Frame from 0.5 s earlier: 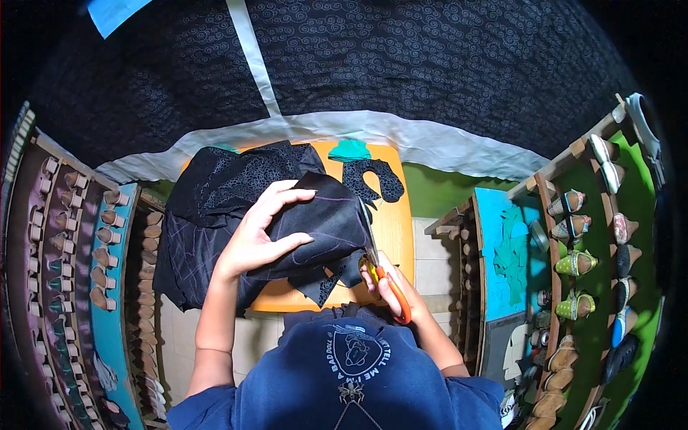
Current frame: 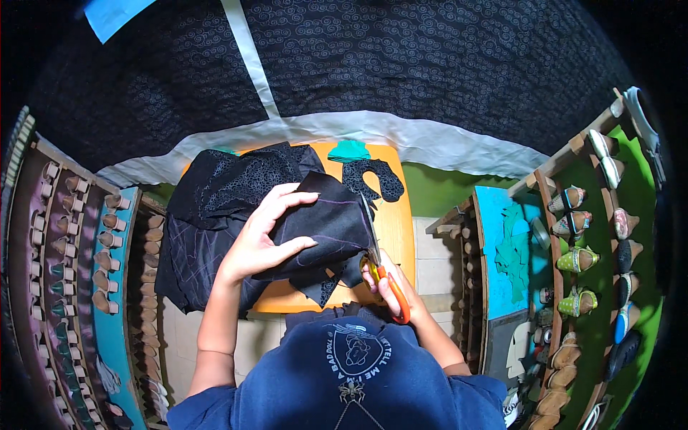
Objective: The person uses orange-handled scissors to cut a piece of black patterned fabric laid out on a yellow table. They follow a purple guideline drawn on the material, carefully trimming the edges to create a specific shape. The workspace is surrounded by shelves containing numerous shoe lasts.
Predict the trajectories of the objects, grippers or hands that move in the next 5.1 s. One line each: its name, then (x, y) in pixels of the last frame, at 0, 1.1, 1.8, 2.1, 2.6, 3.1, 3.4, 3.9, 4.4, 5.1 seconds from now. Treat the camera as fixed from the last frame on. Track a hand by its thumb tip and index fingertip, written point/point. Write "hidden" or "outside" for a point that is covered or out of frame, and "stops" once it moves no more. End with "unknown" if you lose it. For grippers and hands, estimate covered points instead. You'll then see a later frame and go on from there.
black fabric piece with purple guidelines: (317, 228) hidden (318, 231) (315, 222) (314, 221) (312, 208) (305, 214) (307, 211) (309, 214) (311, 215)

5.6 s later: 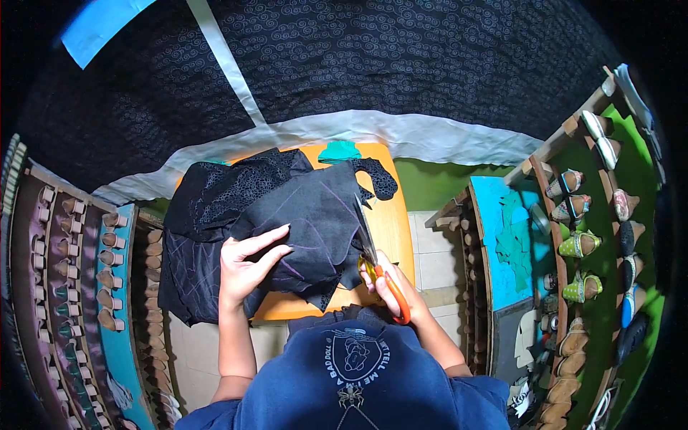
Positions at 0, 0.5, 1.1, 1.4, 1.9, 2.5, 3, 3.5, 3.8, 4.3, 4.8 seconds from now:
left hand: (285, 249)/(284, 229) (275, 245)/(271, 226) (268, 234)/(259, 211) (267, 233)/(258, 208) (269, 243)/(262, 217) (269, 240)/(262, 214) (272, 244)/(264, 218) (275, 250)/(271, 224) (275, 249)/(270, 222) (277, 254)/(275, 228) (281, 256)/(278, 231)
right hand: (373, 278)/(365, 265) (370, 283)/(373, 271) stops

